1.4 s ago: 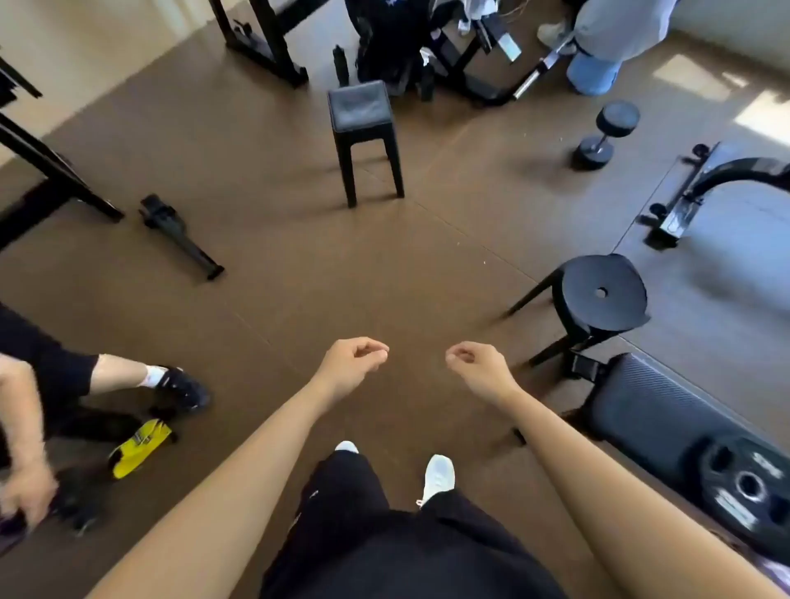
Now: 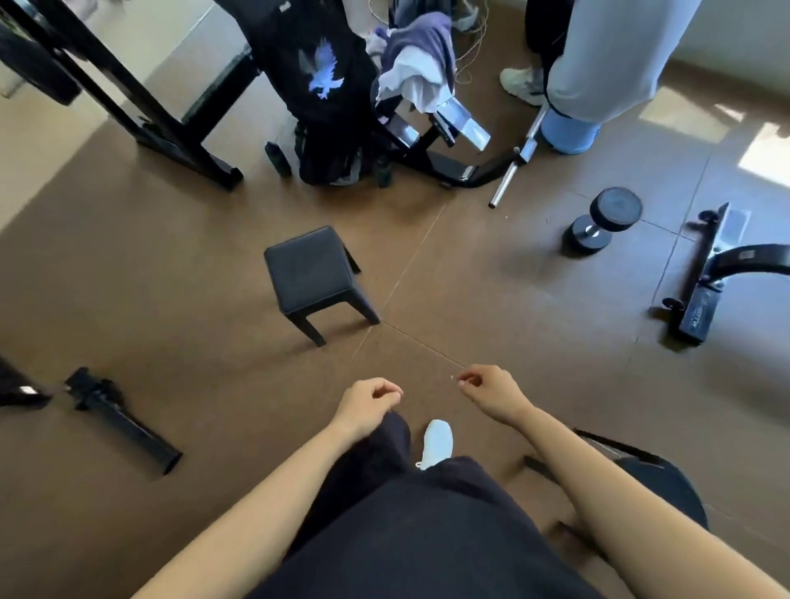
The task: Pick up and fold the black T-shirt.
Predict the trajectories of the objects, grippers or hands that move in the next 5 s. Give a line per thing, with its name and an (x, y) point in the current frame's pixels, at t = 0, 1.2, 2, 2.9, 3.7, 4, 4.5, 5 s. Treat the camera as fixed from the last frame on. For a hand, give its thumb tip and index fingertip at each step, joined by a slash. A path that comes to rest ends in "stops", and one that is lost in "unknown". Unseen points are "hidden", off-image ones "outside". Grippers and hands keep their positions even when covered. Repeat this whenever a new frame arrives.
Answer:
black T-shirt with eagle print: (321, 72) (321, 72) (322, 86) (313, 74) (290, 87) (298, 96) (304, 147) (299, 137)
left hand: (396, 398)/(402, 400) (330, 55)/(338, 57) (260, 32)/(256, 32) (235, 1)/(236, 6) (204, 9)/(209, 8) (222, 20)/(227, 10) (229, 89)/(229, 93) (219, 90)/(215, 90)
right hand: (461, 385)/(458, 387) (374, 41)/(371, 48) (312, 11)/(313, 1) outside (319, 21)/(331, 17) (329, 38)/(341, 30) (333, 109)/(336, 109) (332, 106)/(331, 101)

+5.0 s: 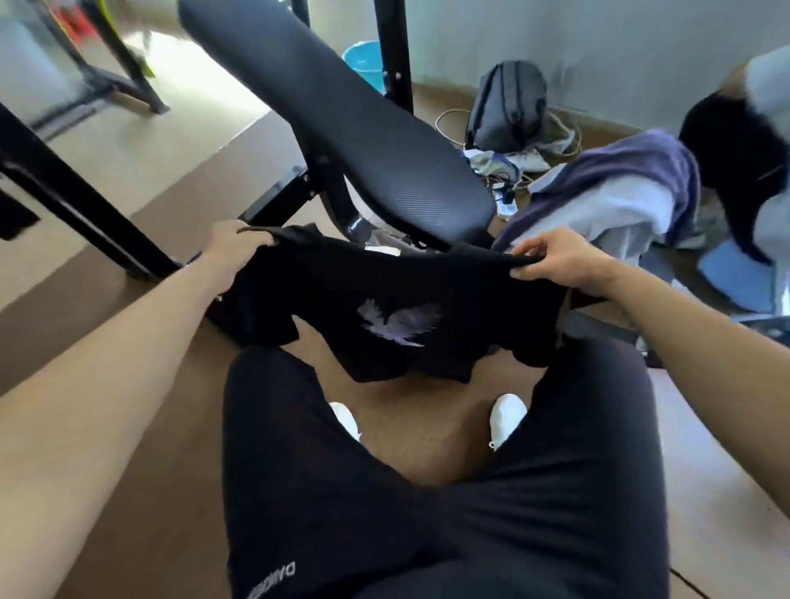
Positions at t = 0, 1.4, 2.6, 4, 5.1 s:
black T-shirt with eagle print: (395, 306) (409, 328) (422, 315) (444, 347) (421, 325)
left hand: (276, 245)/(266, 245) (284, 230)/(297, 229) (323, 215)/(320, 224) (415, 316)/(419, 311) (375, 224)/(397, 216)
right hand: (513, 282)/(512, 273) (507, 233)/(489, 227) (501, 214)/(514, 233) (463, 296)/(456, 299) (465, 282)/(471, 280)

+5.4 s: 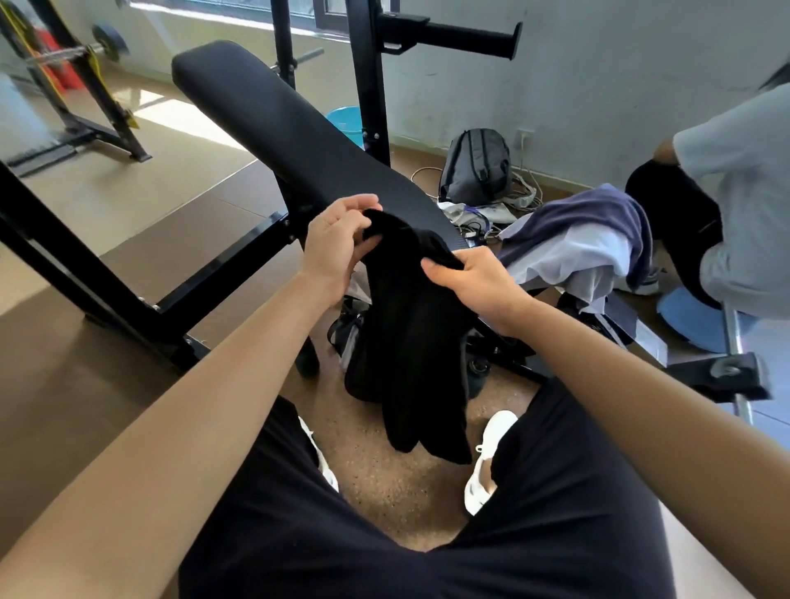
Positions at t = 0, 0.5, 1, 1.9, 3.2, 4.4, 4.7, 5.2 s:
black T-shirt with eagle print: (420, 331) (455, 309) (441, 321) (430, 308) (371, 305) (410, 389) (398, 407) (383, 401)
left hand: (363, 225)/(378, 204) (439, 362)/(433, 352) (439, 365)/(425, 363) (381, 300)/(376, 312) (347, 207)/(337, 201) (304, 343)/(320, 336) (322, 349)/(338, 337) (309, 354)/(322, 343)
right hand: (417, 263)/(432, 290) (467, 226)/(463, 245) (481, 213)/(470, 218) (539, 233)/(544, 218) (368, 379)/(411, 321) (460, 381)/(458, 359) (459, 405)/(387, 395) (454, 405)/(392, 395)

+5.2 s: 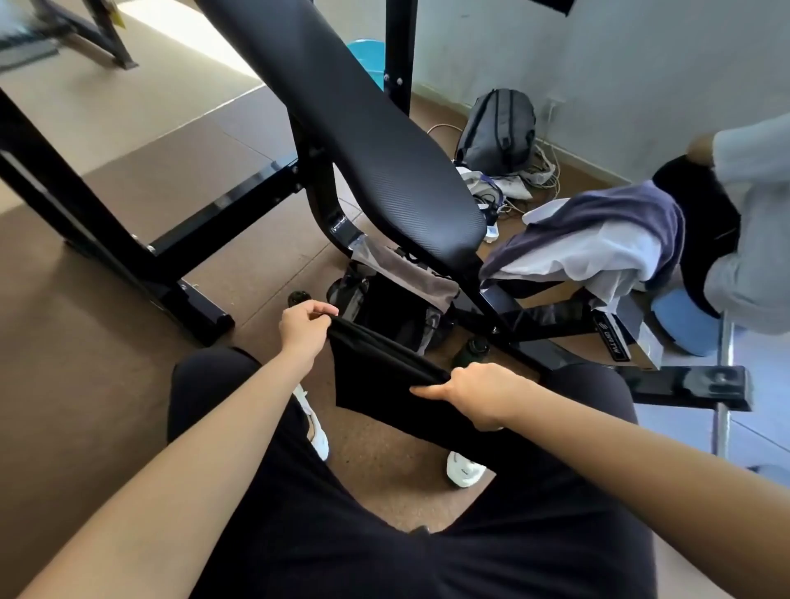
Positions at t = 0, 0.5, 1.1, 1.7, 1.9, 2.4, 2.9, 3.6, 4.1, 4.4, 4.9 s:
black T-shirt with eagle print: (397, 383) (428, 310) (469, 277) (475, 342) (491, 328) (465, 333) (459, 339) (491, 319) (482, 355) (457, 353) (369, 318)
left hand: (321, 325)/(337, 316) (354, 289)/(381, 277) (500, 317)/(490, 298) (460, 316)/(453, 275) (447, 340)/(453, 320) (454, 331)/(428, 312) (441, 329)/(427, 302) (482, 379)/(501, 330) (458, 327)/(456, 288) (473, 376)/(473, 308) (382, 320)/(388, 291)
right hand: (472, 398)/(409, 380) (464, 337)/(457, 270) (475, 265)/(482, 260) (516, 340)/(485, 286) (530, 329)/(515, 276) (506, 345)/(502, 292) (488, 350)/(492, 322) (492, 312)/(479, 311) (513, 329)/(488, 329) (470, 319)/(452, 326) (414, 321)/(410, 306)

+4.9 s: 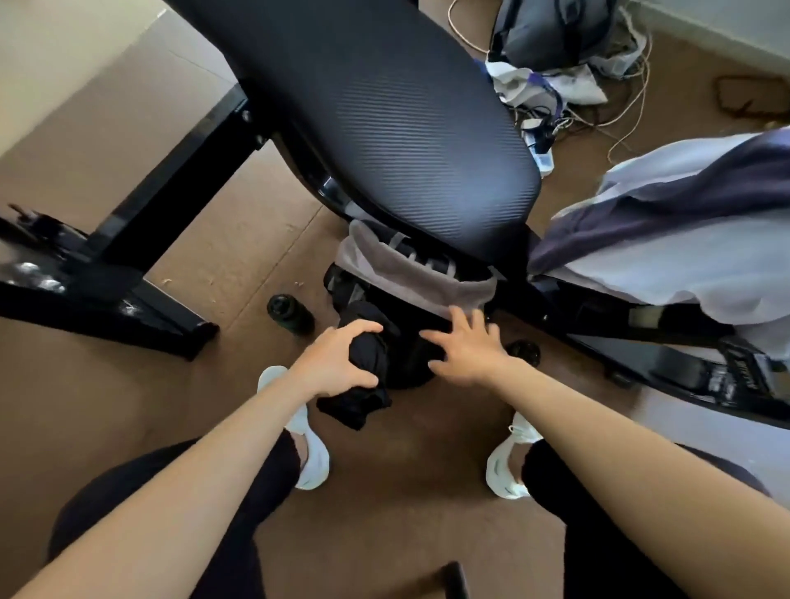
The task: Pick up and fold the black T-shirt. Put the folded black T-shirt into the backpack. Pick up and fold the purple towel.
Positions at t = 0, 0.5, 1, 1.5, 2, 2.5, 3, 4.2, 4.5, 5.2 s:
black T-shirt with eagle print: (358, 377) (385, 344) (376, 354) (403, 329) (395, 323) (405, 310) (401, 322) hidden hidden hidden
gray and black backpack: (407, 309) (412, 294) (409, 319) (424, 319) (424, 315) (424, 317) (425, 313) (452, 340) stops
purple towel: (667, 200) (667, 200) (667, 200) (667, 200) (667, 200) (667, 200) (667, 200) (667, 200) (667, 200) (680, 152)
left hand: (378, 379)/(386, 325) (394, 354)/(399, 300) (378, 373)/(391, 326) (403, 309)/(380, 295) (407, 330)/(376, 310) (413, 343)/(420, 312) (420, 343)/(408, 331) (586, 316)/(594, 301) (657, 272)/(650, 234) (603, 149)/(601, 166)
right hand: (429, 359)/(424, 328) (473, 282)/(458, 267) (479, 259)/(456, 251) (474, 282)/(460, 273) (497, 264)/(482, 250) (488, 275)/(471, 262) (491, 265)/(476, 255) (769, 275)/outside (775, 272)/outside outside

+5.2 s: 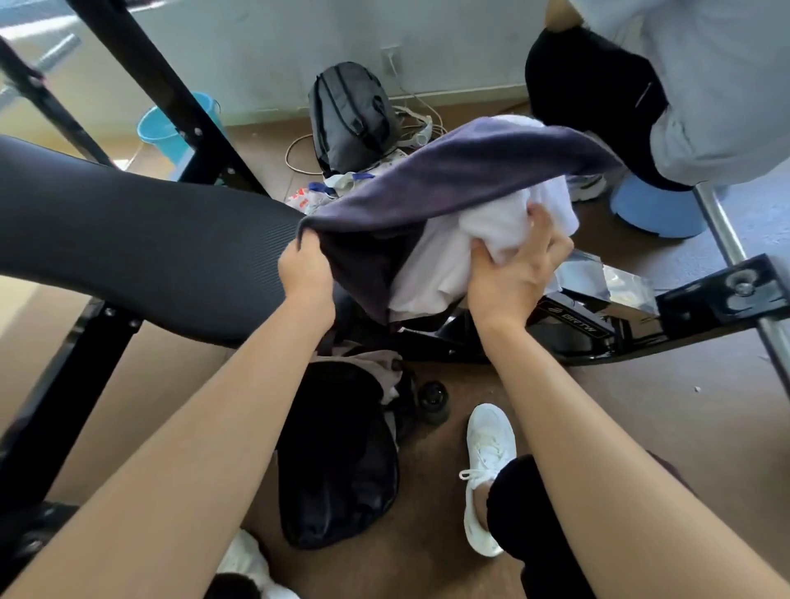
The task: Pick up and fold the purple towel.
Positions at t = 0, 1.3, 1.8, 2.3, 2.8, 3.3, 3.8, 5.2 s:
purple towel: (438, 188) (334, 529) (317, 483) (305, 484) (332, 416) (333, 424) (356, 471) (319, 454)
left hand: (314, 226)/(325, 236) (244, 545)/(211, 560) (244, 481)/(252, 471) (236, 468)/(244, 451) (237, 454)/(223, 462) (229, 438)/(239, 460) (281, 469)/(282, 441) (254, 423)/(261, 424)
right hand: (479, 239)/(526, 203) (265, 543)/(282, 534) (251, 494)/(256, 471) (267, 497)/(286, 485) (322, 359)/(345, 376) (306, 386)/(316, 391) (300, 436)/(291, 440) (272, 444)/(274, 446)

